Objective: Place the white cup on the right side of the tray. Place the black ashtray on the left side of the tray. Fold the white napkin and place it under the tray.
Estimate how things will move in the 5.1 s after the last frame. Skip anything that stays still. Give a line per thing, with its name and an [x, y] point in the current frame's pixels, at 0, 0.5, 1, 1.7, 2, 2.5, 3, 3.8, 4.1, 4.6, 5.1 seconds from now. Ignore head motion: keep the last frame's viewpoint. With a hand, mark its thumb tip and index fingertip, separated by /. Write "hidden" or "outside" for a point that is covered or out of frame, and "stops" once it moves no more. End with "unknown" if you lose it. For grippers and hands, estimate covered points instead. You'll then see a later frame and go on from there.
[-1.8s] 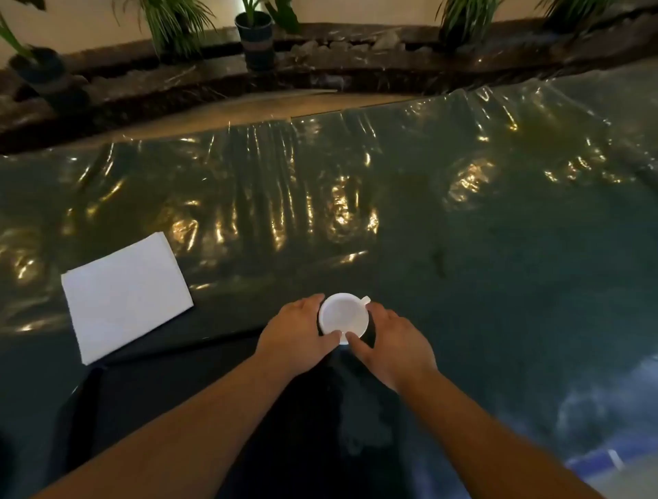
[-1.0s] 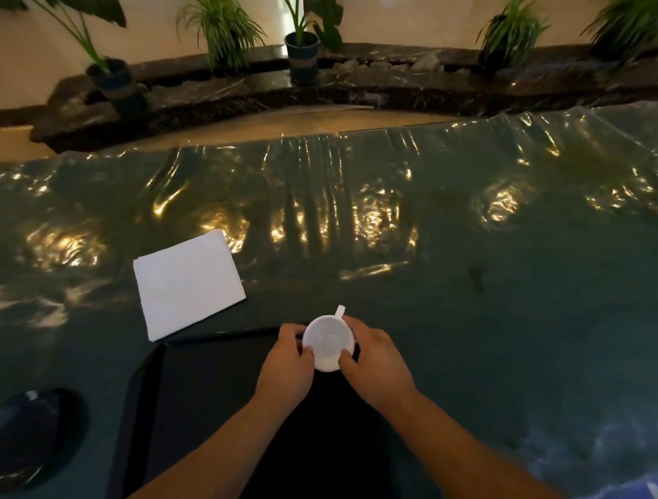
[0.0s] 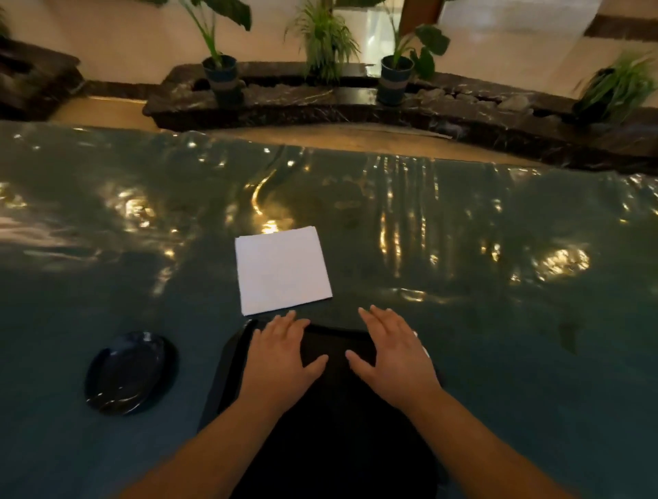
black ashtray: [125, 372] [125, 372] [120, 373] [260, 358] [287, 367] [281, 359] [274, 367] stops
white napkin: [283, 270] [283, 270] [283, 270] [283, 270] [283, 270] [283, 270] [281, 269] [296, 274] [318, 299] [342, 332] [332, 320]
left hand: [327, 352]/[306, 316] [154, 371]/[119, 346] [99, 389]/[82, 377] [240, 367]/[218, 327] [270, 373]/[246, 332] [265, 354]/[264, 336] [244, 275]/[245, 283] [255, 263]/[286, 293] [273, 273]/[284, 276] [285, 305]/[298, 306] [285, 305]/[289, 308]
right hand: [348, 347]/[363, 302] [167, 374]/[185, 317] [106, 385]/[136, 333] [270, 353]/[287, 324] [298, 368]/[310, 341] [292, 354]/[302, 322] [315, 265]/[329, 264] [298, 265]/[284, 257] [361, 277]/[350, 278] [390, 300]/[376, 302] [387, 316]/[380, 331]

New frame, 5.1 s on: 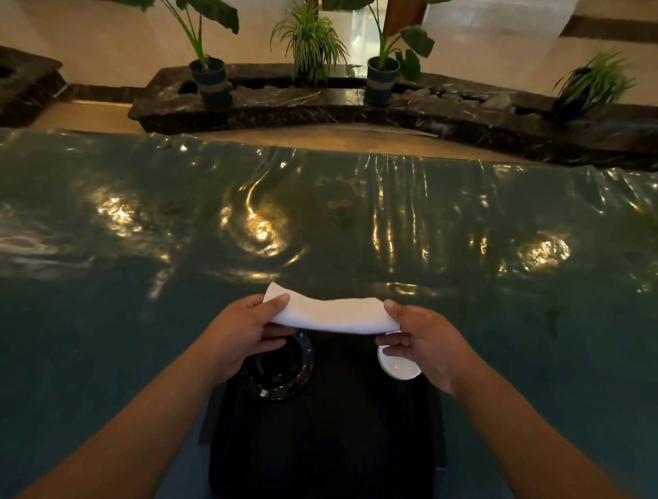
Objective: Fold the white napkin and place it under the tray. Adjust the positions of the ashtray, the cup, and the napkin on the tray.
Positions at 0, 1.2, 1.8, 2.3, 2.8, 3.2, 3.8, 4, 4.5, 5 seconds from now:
black ashtray: [279, 365] [279, 365] [275, 347] [278, 345] [279, 345] [281, 345] [295, 345] [301, 346] [315, 348] [325, 347]
white napkin: [332, 314] [335, 438] [328, 453] stops
left hand: [287, 300]/[291, 304] [306, 447]/[308, 424] [279, 388]/[273, 339] [276, 387]/[275, 338] [279, 386]/[277, 337] [280, 387]/[279, 338] [296, 388]/[293, 338] [299, 387]/[298, 339] [314, 390]/[314, 341] [323, 393]/[318, 347]
right hand: [385, 307]/[379, 322] [358, 441]/[353, 420] [282, 387]/[273, 353] [279, 382]/[274, 352] [280, 382]/[274, 353] [283, 383]/[276, 354] [296, 384]/[290, 356] [302, 384]/[296, 356] [316, 386]/[309, 358] [327, 388]/[318, 357]

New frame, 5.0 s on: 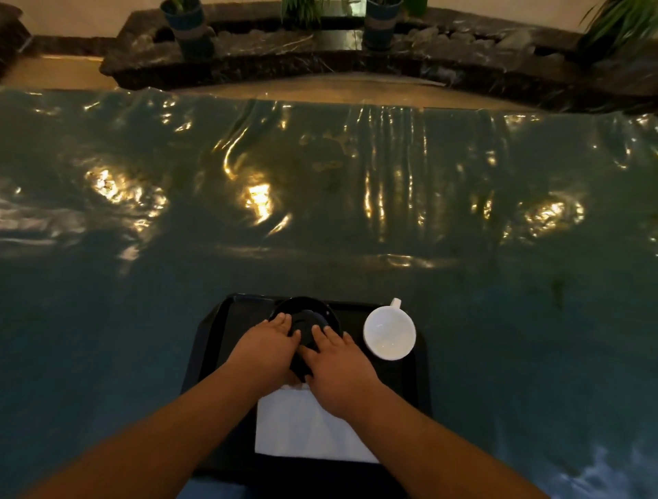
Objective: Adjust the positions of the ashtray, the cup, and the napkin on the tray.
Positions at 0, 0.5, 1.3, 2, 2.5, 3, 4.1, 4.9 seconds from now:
white cup: [390, 332] [388, 332] [393, 333] [391, 327] [391, 327] [392, 324] [384, 323] [358, 321]
left hand: [303, 377]/[299, 326] [376, 315]/[366, 322] [390, 314]/[364, 333] [385, 336]/[361, 341] [376, 318]/[361, 325] [392, 313]/[366, 323] [333, 372]/[282, 304] [312, 385]/[301, 302]
right hand: [306, 372]/[298, 339] [415, 331]/[417, 337] [416, 307]/[426, 332] [408, 309]/[415, 321] [414, 325]/[418, 330] [413, 308]/[421, 322] [372, 345]/[395, 289] [340, 340]/[372, 286]

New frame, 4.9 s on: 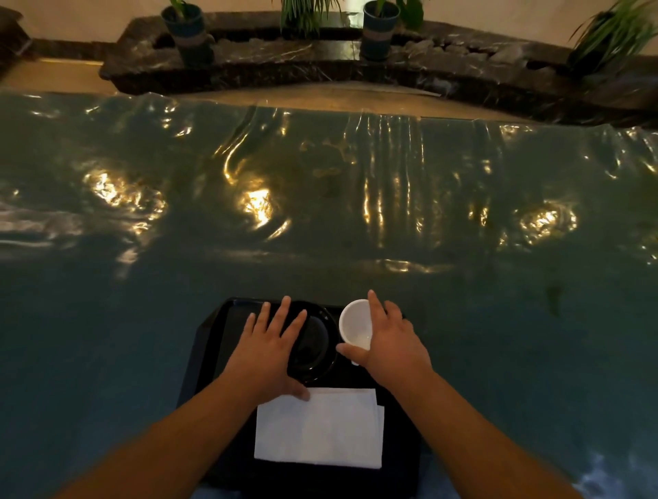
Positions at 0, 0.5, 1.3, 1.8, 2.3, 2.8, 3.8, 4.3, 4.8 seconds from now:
white cup: [359, 325] [364, 325] [364, 325] [364, 325] [351, 323] stops
black ashtray: [306, 342] [300, 341] [300, 341] [300, 341] [297, 340] [294, 341] [284, 342] stops
white napkin: [320, 427] [318, 425] [305, 406] [307, 410] [307, 410] [307, 410] [297, 412] stops
left hand: [313, 389]/[303, 306] [277, 443]/[278, 422] [264, 418]/[269, 403] [304, 384]/[278, 330] [309, 378]/[276, 300] [294, 381]/[283, 297] [251, 394]/[244, 400] [252, 395]/[241, 397] [260, 427]/[260, 412]
right hand: [341, 344]/[374, 291] [362, 467]/[354, 434] [347, 437]/[340, 407] [359, 354]/[377, 308] [338, 344]/[356, 291] [333, 345]/[351, 291] [347, 395]/[354, 401] [354, 397]/[363, 396] [346, 428]/[342, 400]

